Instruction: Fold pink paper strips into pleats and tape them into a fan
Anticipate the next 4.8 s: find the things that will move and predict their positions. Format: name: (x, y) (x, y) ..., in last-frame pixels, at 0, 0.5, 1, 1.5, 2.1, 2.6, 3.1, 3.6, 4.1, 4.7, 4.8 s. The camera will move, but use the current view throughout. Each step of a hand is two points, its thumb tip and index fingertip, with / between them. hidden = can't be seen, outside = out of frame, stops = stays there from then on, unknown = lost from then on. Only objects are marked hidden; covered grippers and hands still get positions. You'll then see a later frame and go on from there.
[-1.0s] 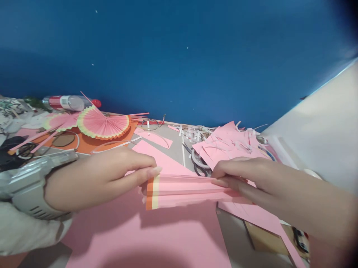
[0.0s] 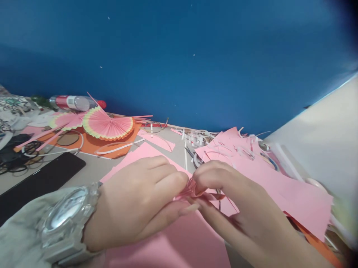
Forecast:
pleated pink paper with orange and yellow edging: (189, 192) (192, 197) (195, 214) (196, 214) (202, 223) (204, 227) (204, 233) (205, 233) (200, 229) (189, 215) (190, 212)
left hand: (193, 202)/(183, 199) (191, 203)/(184, 210) (198, 216)/(189, 237) (194, 219)/(200, 223) (215, 243)/(210, 230) (198, 214)/(214, 223) (196, 217)/(208, 222) (195, 201)/(196, 219) (189, 199)/(182, 222) (191, 194)/(185, 214) (186, 190)/(184, 209)
right hand: (197, 196)/(196, 200) (198, 203)/(194, 210) (199, 213)/(203, 218) (210, 223)/(202, 217) (201, 226)/(207, 228) (208, 224)/(215, 231) (206, 224)/(211, 228) (208, 198)/(214, 220) (195, 188)/(197, 201) (202, 171)/(208, 190) (201, 169)/(208, 187)

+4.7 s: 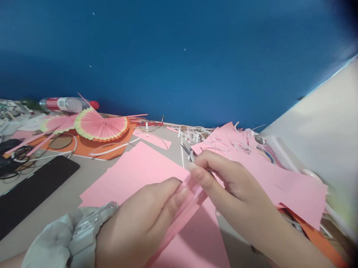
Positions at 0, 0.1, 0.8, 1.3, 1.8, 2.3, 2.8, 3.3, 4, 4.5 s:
pleated pink paper with orange and yellow edging: (182, 214) (182, 210) (182, 206) (180, 210) (190, 197) (192, 195) (189, 194) (183, 204) (180, 206) (194, 195)
left hand: (184, 192)/(178, 213) (179, 188)/(177, 207) (180, 188)/(169, 210) (180, 187)/(186, 205) (181, 192)/(174, 212) (185, 190)/(174, 208) (181, 187)/(172, 209) (183, 185)/(174, 206) (181, 184)/(181, 202) (183, 188)/(172, 210)
right hand: (193, 168)/(200, 188) (193, 166)/(200, 185) (193, 161)/(198, 180) (181, 175)/(189, 184) (207, 156)/(210, 172) (206, 156)/(209, 173) (205, 153)/(205, 168) (192, 165)/(199, 176) (187, 173)/(192, 187) (207, 157)/(216, 175)

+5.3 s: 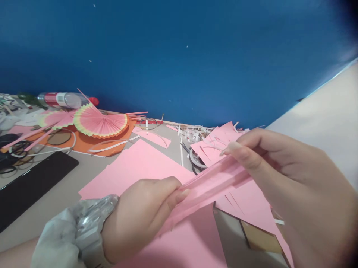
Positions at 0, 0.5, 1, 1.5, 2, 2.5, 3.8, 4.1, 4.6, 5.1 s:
pleated pink paper with orange and yellow edging: (204, 188) (216, 184) (215, 182) (200, 193) (189, 210) (194, 222) (199, 239) (196, 242) (204, 239) (201, 242)
left hand: (183, 188)/(171, 211) (189, 197)/(176, 210) (184, 189)/(177, 211) (189, 190)/(187, 214) (187, 188)/(190, 192) (176, 196)/(196, 196) (202, 244)/(198, 264) (189, 223)/(195, 236) (186, 213)/(197, 232) (192, 239)/(203, 253)
right hand: (228, 147)/(231, 163) (251, 133)/(252, 152) (248, 132)/(249, 151) (210, 152)/(218, 168) (197, 176)/(203, 196) (202, 201)/(206, 197) unknown

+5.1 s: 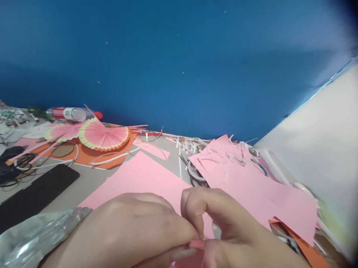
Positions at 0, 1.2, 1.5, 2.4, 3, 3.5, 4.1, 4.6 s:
pleated pink paper with orange and yellow edging: (195, 255) (189, 222) (195, 224) (185, 228) (171, 215) (162, 216) (151, 230) (162, 203)
left hand: (187, 252)/(196, 265) (194, 236)/(194, 226) (177, 228)/(201, 231) (172, 217)/(196, 224) (186, 214)/(185, 225) (179, 200)/(187, 220) (185, 190)/(185, 207) (182, 198)/(180, 214)
right hand: outside/(206, 239) (184, 223)/(195, 230) (191, 217)/(198, 221) (189, 224)/(197, 230) (191, 197)/(203, 212) (185, 175)/(191, 188) (182, 178)/(190, 195) (185, 175)/(194, 196)

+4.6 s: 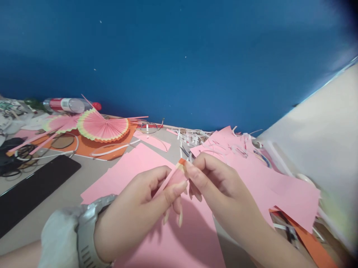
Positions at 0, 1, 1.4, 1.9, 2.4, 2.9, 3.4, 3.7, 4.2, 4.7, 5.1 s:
pleated pink paper with orange and yellow edging: (163, 192) (169, 189) (169, 190) (177, 186) (177, 187) (177, 186) (173, 182) (170, 176) (180, 175) (187, 170) (187, 168)
left hand: (184, 187)/(181, 202) (187, 186)/(189, 205) (188, 185)/(189, 207) (189, 187)/(187, 208) (191, 193)/(188, 215) (190, 192)/(190, 209) (188, 194)/(187, 217) (187, 180)/(187, 198) (188, 183)/(188, 209) (188, 181)/(188, 196) (187, 180)/(189, 204)
right hand: (188, 164)/(197, 185) (193, 159)/(209, 176) (193, 158)/(210, 174) (202, 154)/(215, 169) (203, 153)/(216, 168) (201, 154)/(212, 170) (195, 157)/(203, 170) (181, 167)/(185, 172) (188, 159)/(199, 174) (195, 153)/(202, 168) (197, 156)/(203, 169)

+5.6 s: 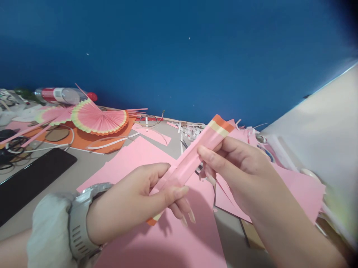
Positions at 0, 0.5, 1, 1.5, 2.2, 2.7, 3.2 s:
pleated pink paper with orange and yellow edging: (189, 164) (193, 158) (199, 153) (198, 153) (200, 154) (181, 174) (181, 187)
left hand: (191, 183)/(185, 197) (188, 180)/(186, 191) (187, 174)/(198, 198) (188, 177)/(196, 202) (193, 183)/(191, 210) (192, 183)/(196, 200) (190, 197)/(189, 217)
right hand: (200, 148)/(206, 164) (181, 164)/(187, 172) (183, 162)/(186, 170) (182, 164)/(184, 169) (200, 146)/(203, 158) (182, 162)/(190, 172) (198, 149)/(207, 166)

